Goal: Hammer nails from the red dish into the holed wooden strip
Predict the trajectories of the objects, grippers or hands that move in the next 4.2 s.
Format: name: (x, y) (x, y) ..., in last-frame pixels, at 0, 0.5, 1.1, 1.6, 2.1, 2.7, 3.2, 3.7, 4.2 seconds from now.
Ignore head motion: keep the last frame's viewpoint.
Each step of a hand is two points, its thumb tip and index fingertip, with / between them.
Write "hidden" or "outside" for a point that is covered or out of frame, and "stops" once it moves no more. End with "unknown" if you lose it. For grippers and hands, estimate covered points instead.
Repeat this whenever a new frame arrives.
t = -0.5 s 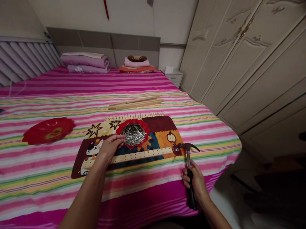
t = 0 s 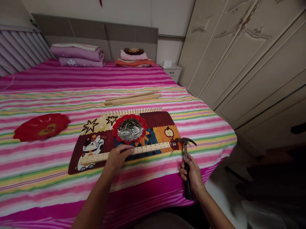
claw hammer: (186, 162) (186, 162) (186, 163) (151, 156) (151, 155) (187, 163) stops
metal nail: hidden hidden hidden hidden hidden hidden (127, 132) (128, 146) (131, 146)
left hand: (134, 149)/(133, 147) (137, 146)/(135, 145) (137, 147)/(138, 148) (137, 147)/(137, 152) (137, 148)/(138, 151) (126, 135)/(127, 135) (128, 132)/(127, 134) (130, 147)/(128, 147) (132, 146)/(132, 147)
right hand: (185, 158)/(186, 153) (185, 158)/(185, 154) (185, 159)/(186, 151) (156, 163)/(149, 151) (156, 161)/(151, 150) (186, 159)/(187, 154) stops

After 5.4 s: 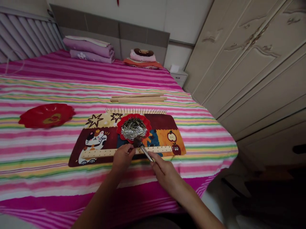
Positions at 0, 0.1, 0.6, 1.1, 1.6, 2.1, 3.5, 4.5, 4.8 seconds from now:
claw hammer: (150, 158) (153, 156) (186, 170) (186, 169) (185, 170) (186, 170) (177, 165) (189, 167) (188, 170)
metal nail: hidden hidden hidden (129, 132) (124, 141) (125, 144) (130, 148) hidden hidden
left hand: (134, 148)/(135, 149) (134, 148)/(136, 149) (128, 135)/(127, 135) (130, 132)/(129, 135) (126, 142)/(125, 139) (127, 148)/(124, 144) (130, 148)/(131, 149) (126, 144)/(128, 143) (126, 132)/(127, 134)
right hand: (153, 163)/(146, 151) (157, 163)/(152, 151) (186, 164)/(186, 159) (186, 165)/(185, 160) (185, 166)/(185, 160) (186, 166)/(186, 161) (177, 166)/(175, 155) (187, 161)/(188, 155) (188, 165)/(189, 160)

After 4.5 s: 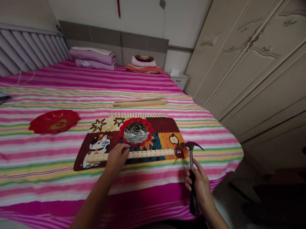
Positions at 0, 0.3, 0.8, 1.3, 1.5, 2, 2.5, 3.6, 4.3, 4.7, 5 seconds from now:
claw hammer: (192, 170) (192, 173) (192, 173) (193, 173) (192, 174) (193, 174) (193, 174) (141, 162) (192, 170) stops
metal nail: hidden hidden (130, 133) (119, 148) (122, 149) (123, 148) (128, 147) (128, 153) hidden hidden hidden
left hand: (129, 148)/(130, 147) (129, 136)/(130, 138) (128, 135)/(129, 136) (118, 149)/(119, 149) (120, 151)/(122, 152) (121, 150)/(123, 150) (126, 149)/(128, 148) (127, 153)/(128, 155) (126, 153)/(128, 152) (129, 138)/(129, 139) (128, 136)/(127, 138)
right hand: (190, 165)/(191, 158) (191, 168)/(192, 163) (192, 169)/(192, 163) (191, 169)/(192, 165) (191, 169)/(191, 165) (191, 169)/(191, 164) (191, 169)/(192, 165) (143, 167)/(135, 154) (191, 164)/(192, 159) (193, 167)/(193, 163) (193, 167)/(193, 164)

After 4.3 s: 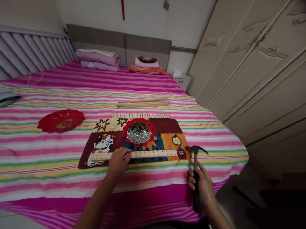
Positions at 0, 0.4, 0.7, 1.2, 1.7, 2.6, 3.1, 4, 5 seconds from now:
claw hammer: (196, 171) (197, 174) (197, 173) (196, 173) (196, 174) (196, 175) (151, 162) (188, 185) (204, 195)
holed wooden strip: (135, 155) (135, 155) (135, 155) (135, 155) (135, 155) (135, 155) (135, 155) (137, 154) (152, 155)
metal nail: hidden hidden hidden (124, 139) (120, 151) (126, 151) (126, 153) hidden hidden
left hand: (129, 153)/(131, 152) (132, 137)/(132, 139) (131, 136)/(130, 138) (125, 141)/(125, 137) (121, 153)/(121, 149) (127, 151)/(127, 153) (126, 152)/(127, 156) (122, 157)/(122, 152) (138, 153)/(138, 148)
right hand: (194, 166)/(195, 160) (196, 168)/(196, 164) (196, 168)/(196, 165) (195, 168)/(196, 167) (195, 169)/(197, 170) (195, 170)/(195, 166) (154, 167)/(149, 156) (191, 188)/(186, 174) (204, 189)/(203, 183)

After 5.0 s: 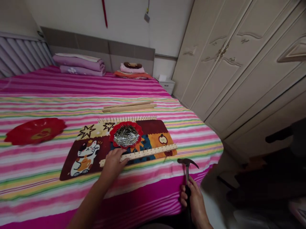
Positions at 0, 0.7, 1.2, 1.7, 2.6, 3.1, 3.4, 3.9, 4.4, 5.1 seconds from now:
claw hammer: (187, 185) (185, 181) (185, 184) (186, 184) (144, 163) (170, 188) (171, 188) (171, 188) (170, 189) (168, 186)
metal nail: hidden (119, 137) (127, 151) (131, 151) (130, 154) hidden hidden hidden hidden hidden
metal nail: hidden hidden hidden hidden hidden hidden hidden (118, 132) (124, 152) (126, 154)
left hand: (126, 155)/(126, 151) (118, 139)/(119, 140) (129, 151)/(127, 151) (131, 152)/(130, 153) (130, 155)/(130, 156) (119, 145)/(121, 144) (116, 134)/(115, 135) (117, 132)/(117, 133) (124, 152)/(125, 152) (125, 154)/(127, 155)
right hand: (186, 179)/(187, 175) (184, 178)/(185, 175) (183, 178)/(184, 176) (184, 179)/(185, 175) (146, 167)/(141, 156) (170, 190)/(168, 182) (172, 190)/(169, 183) (171, 189)/(168, 183) (171, 190)/(168, 183) (169, 186)/(166, 177)

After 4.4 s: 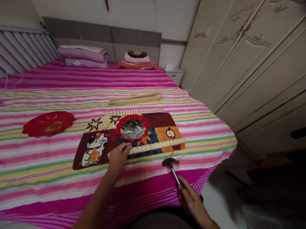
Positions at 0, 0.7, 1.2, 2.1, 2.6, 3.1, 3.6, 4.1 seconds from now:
claw hammer: (178, 183) (176, 180) (145, 156) (166, 172) (177, 181) stops
metal nail: hidden hidden hidden hidden hidden (123, 127) (122, 141) (123, 147)
left hand: (130, 146)/(131, 145) (132, 147)/(133, 148) (132, 148)/(133, 151) (131, 149)/(133, 148) (126, 126)/(124, 129) (123, 126)/(123, 127) (123, 141)/(119, 138) (123, 147)/(122, 145)
right hand: (179, 184)/(175, 176) (177, 181)/(174, 172) (147, 160)/(142, 150) (168, 176)/(162, 165) (180, 183)/(175, 178) (179, 183)/(175, 177) stops

